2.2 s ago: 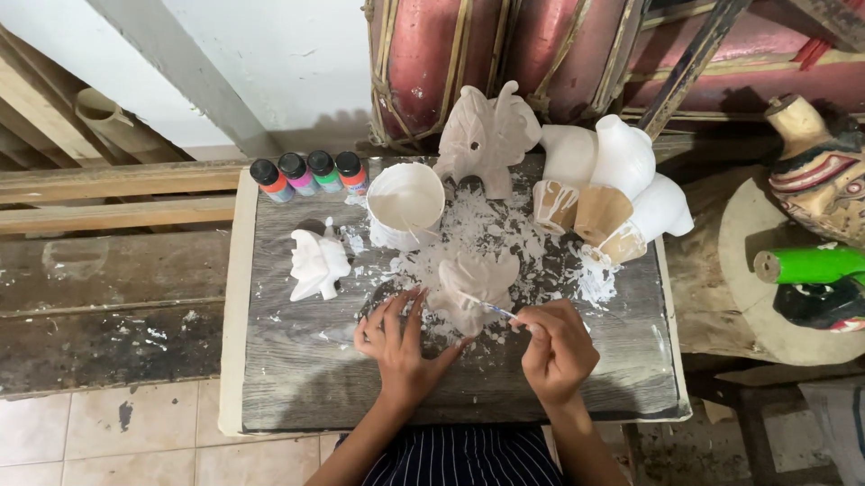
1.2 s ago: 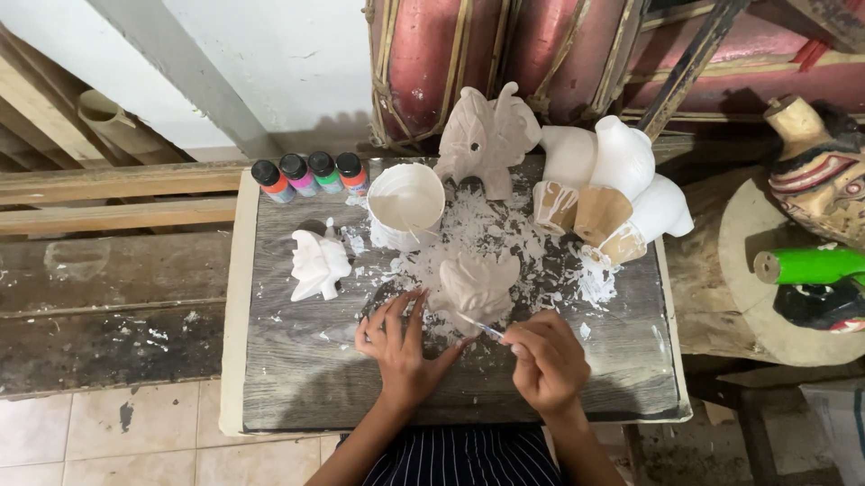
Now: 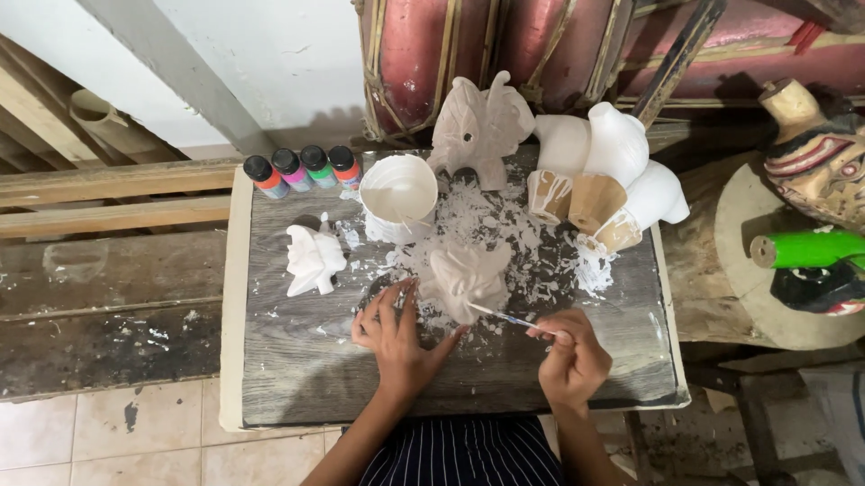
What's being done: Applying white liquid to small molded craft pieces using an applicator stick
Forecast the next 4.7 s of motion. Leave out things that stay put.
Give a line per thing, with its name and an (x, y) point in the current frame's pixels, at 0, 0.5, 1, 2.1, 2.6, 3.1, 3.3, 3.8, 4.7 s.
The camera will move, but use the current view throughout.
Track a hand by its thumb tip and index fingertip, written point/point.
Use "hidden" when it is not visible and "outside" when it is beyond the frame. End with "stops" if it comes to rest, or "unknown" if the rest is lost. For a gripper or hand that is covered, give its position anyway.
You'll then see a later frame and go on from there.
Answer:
thin applicator brush: (510, 319) (511, 325) (497, 329) (480, 315) (479, 316) (502, 311) (507, 310) (501, 303) (481, 308)
right hand: (562, 329)/(544, 325) (562, 336)/(545, 330) (535, 346)/(521, 333) (497, 327)/(488, 318) (504, 333)/(492, 322) (543, 326)/(529, 314) (545, 324)/(532, 313) (527, 312)/(514, 310) (511, 319)/(499, 311)

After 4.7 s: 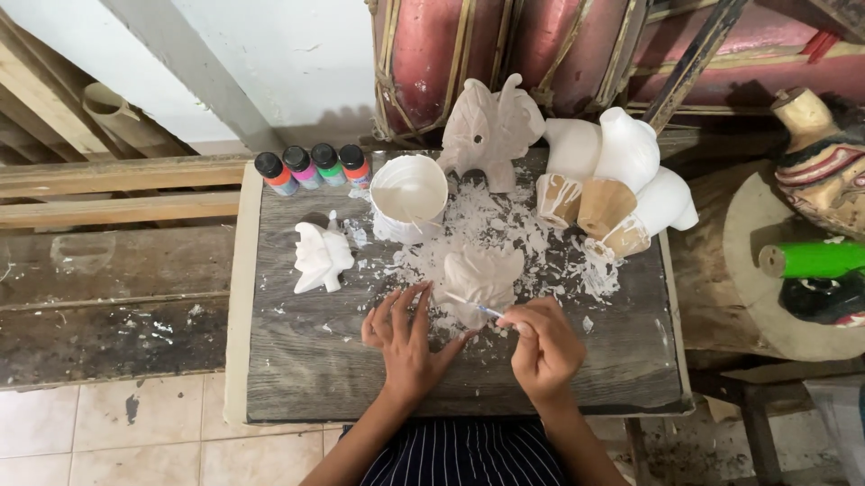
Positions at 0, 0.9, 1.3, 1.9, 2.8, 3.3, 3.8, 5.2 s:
thin applicator brush: (488, 311) (496, 328) (512, 325) (548, 313) (524, 315) (523, 312) (529, 301) (519, 217)
right hand: (518, 322)/(506, 315) (531, 345)/(517, 337) (549, 343)/(533, 330) (598, 336)/(580, 328) (565, 332)/(551, 324) (567, 323)/(549, 323) (575, 316)/(559, 315) (581, 226)/(554, 224)

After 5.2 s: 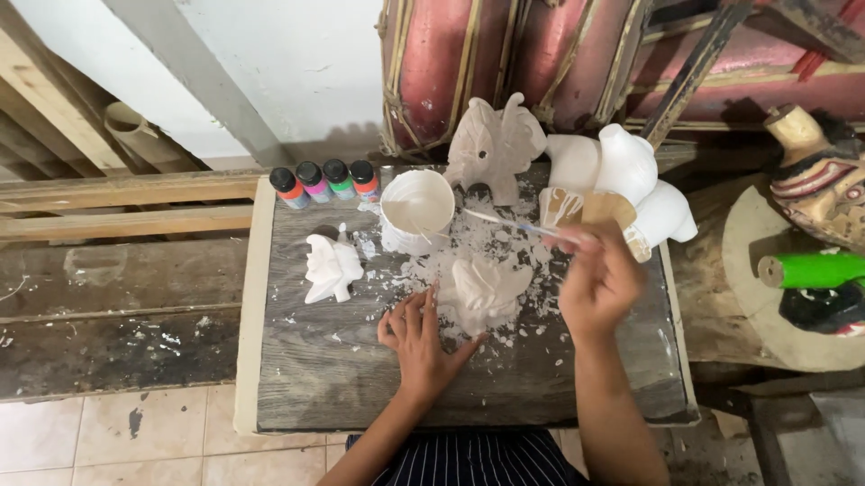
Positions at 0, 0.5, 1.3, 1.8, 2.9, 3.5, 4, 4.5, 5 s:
thin applicator brush: (524, 227) (426, 212) (499, 203) (559, 284) (549, 291) (542, 308) (556, 295) (543, 280) (551, 291)
right hand: (584, 235)/(558, 233) (428, 205)/(436, 209) (555, 188)/(532, 193) (615, 287)/(599, 283) (603, 294)/(575, 299) (592, 313)/(570, 309) (606, 304)/(586, 300) (589, 287)/(563, 289) (600, 298)/(575, 303)

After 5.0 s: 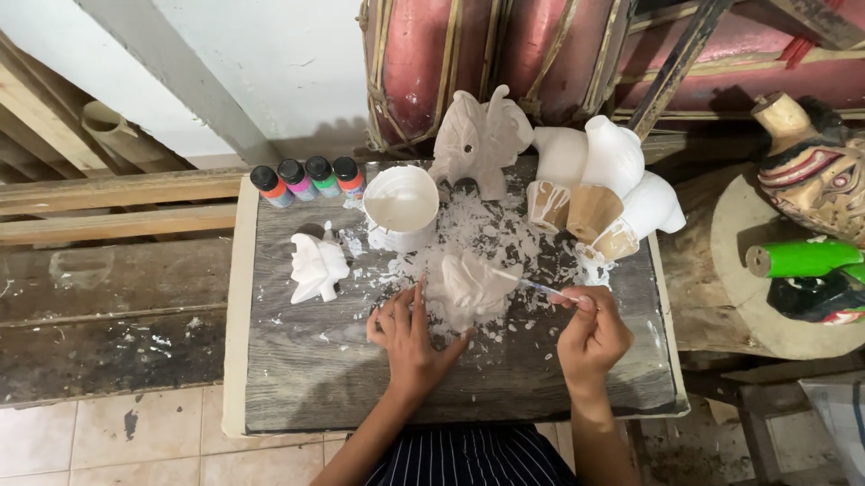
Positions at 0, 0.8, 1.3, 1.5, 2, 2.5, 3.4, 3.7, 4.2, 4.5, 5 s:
thin applicator brush: (538, 286) (520, 292) (527, 279) (533, 290) (525, 305) (501, 315) (558, 303) (564, 302) (573, 301) (563, 298) (536, 292)
white molded crown-shaped piece: (473, 285) (474, 286) (474, 285) (475, 286) (474, 287) (473, 284) (472, 284) (471, 288) (465, 288) (435, 297) (382, 303)
left hand: (471, 328)/(420, 278) (472, 328)/(420, 278) (471, 327)/(421, 277) (471, 329)/(417, 277) (473, 333)/(420, 280) (473, 332)/(418, 279) (472, 333)/(418, 278) (478, 330)/(428, 282) (468, 331)/(416, 285) (443, 348)/(378, 305) (399, 343)/(335, 312)
right hand: (587, 292)/(562, 298) (555, 293)/(537, 296) (567, 280)/(545, 286) (573, 286)/(550, 296) (571, 314)/(551, 313) (535, 333)/(523, 319) (619, 319)/(601, 312) (634, 319)/(609, 316) (651, 322)/(623, 319) (639, 314)/(615, 315) (608, 302)/(587, 301)

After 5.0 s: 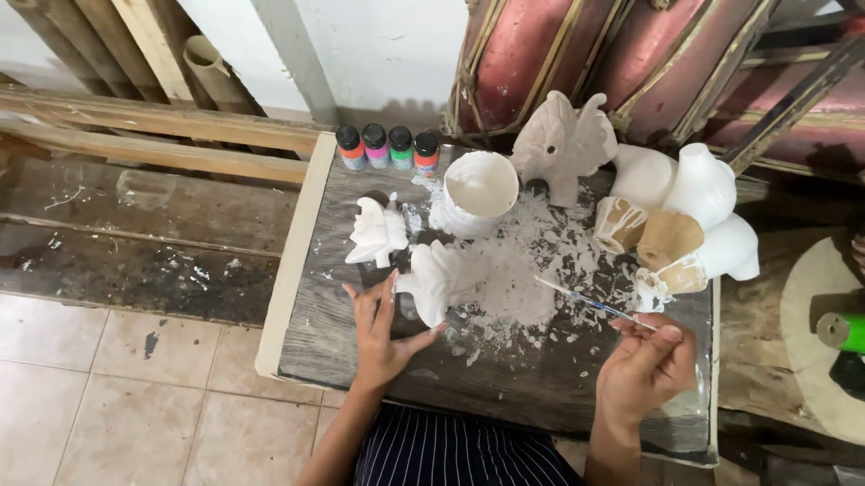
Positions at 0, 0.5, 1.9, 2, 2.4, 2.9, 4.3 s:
thin applicator brush: (595, 304) (579, 300) (586, 307) (593, 309) (604, 317) (626, 313) (585, 335)
left hand: (443, 323)/(393, 278) (427, 317)/(382, 271) (429, 310)/(421, 309) (467, 309)/(459, 310) (547, 325)/(526, 331) (538, 330)/(554, 327) (576, 190)/(665, 103)
right hand: (672, 329)/(647, 324) (652, 319)/(626, 317) (651, 322)/(630, 320) (652, 321)/(625, 318) (646, 326)/(624, 322) (663, 323)/(641, 321) (641, 324)/(619, 328)

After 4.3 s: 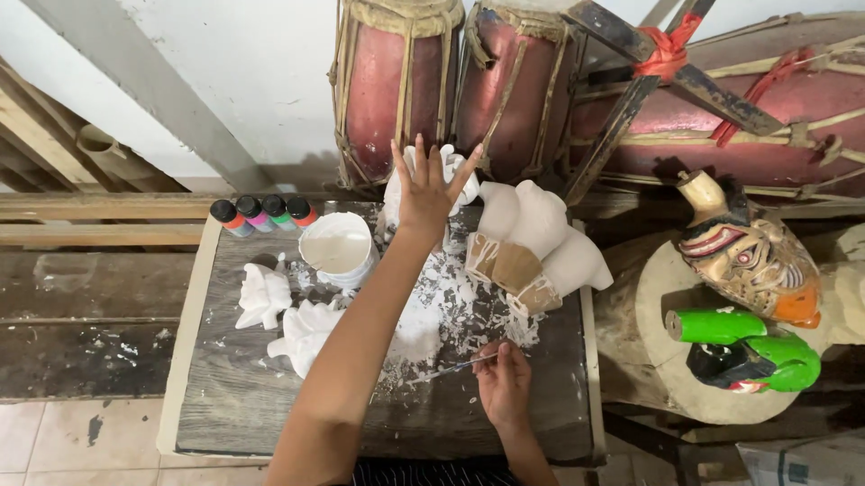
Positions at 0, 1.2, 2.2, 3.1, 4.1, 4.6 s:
thin applicator brush: (457, 366) (538, 356) (469, 319) (434, 320) (324, 241) (328, 241)
winged molded piece with hole: (430, 186) (416, 296) (387, 318) stops
left hand: (435, 233)/(482, 153) (408, 326)/(480, 269) (396, 396)/(365, 332) (378, 368)/(361, 311) (358, 368)/(344, 334) (349, 366)/(337, 334)
right hand: (505, 348)/(486, 355) (604, 357)/(581, 359) (534, 331)/(514, 329) (484, 329)/(462, 331) (320, 237)/(323, 237) (322, 232)/(337, 242)

